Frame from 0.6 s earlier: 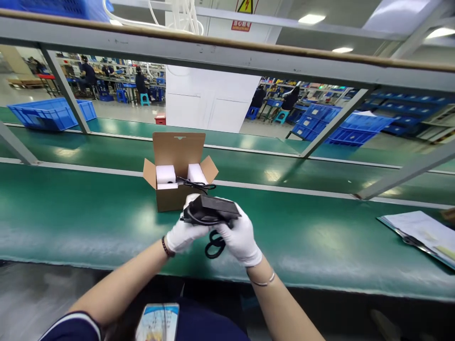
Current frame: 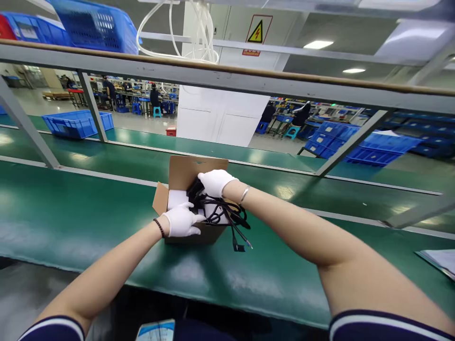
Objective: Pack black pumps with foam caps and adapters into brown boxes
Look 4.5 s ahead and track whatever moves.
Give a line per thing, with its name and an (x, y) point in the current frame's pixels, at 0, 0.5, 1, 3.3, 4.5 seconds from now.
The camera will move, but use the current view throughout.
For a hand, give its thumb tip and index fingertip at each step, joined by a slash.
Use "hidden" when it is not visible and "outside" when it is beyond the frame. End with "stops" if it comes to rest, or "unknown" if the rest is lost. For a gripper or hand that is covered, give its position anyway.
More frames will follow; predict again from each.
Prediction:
black power adapter with cables: (203, 196) (207, 210) (208, 208) (205, 200) (200, 193)
left hand: (199, 231)/(203, 222) (202, 230)/(205, 219) (203, 229)/(200, 221) (197, 209)/(197, 198) (201, 193)/(202, 188)
right hand: (204, 187)/(202, 181) (196, 207)/(196, 201) (200, 200)/(196, 204) unknown

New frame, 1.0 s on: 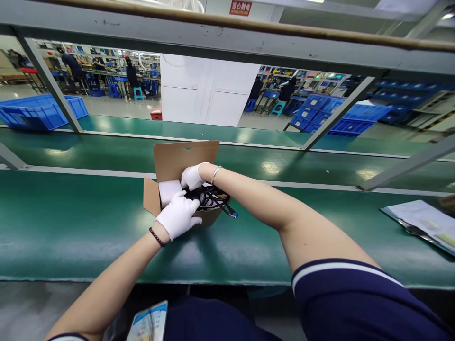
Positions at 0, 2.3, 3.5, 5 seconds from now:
black power adapter with cables: (203, 196) (199, 189) (193, 183) (187, 188)
left hand: (200, 219)/(195, 211) (192, 200)/(190, 188) (194, 183)/(194, 177) (185, 187)/(188, 184)

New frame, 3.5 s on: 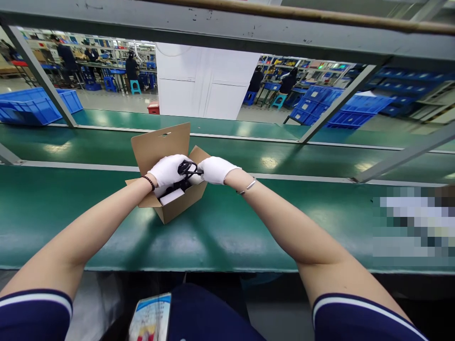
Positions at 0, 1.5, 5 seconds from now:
black power adapter with cables: (186, 174) (180, 180) (176, 191)
left hand: (187, 174)/(188, 168) (178, 179)/(181, 176) (183, 227)/(176, 195)
right hand: (202, 179)/(203, 181) (180, 182)/(178, 181) (185, 210)/(185, 197)

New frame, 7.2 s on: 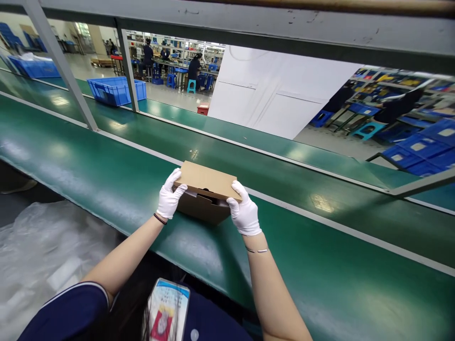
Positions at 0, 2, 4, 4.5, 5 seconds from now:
brown cardboard box: (206, 192) (206, 189) (198, 151) stops
clear plastic bag of foam caps: (53, 260) (53, 260) (53, 260) (43, 261) (33, 262)
left hand: (185, 184)/(181, 173) (196, 192)/(192, 200) outside unknown
right hand: (228, 198)/(232, 183) (207, 199)/(206, 204) unknown

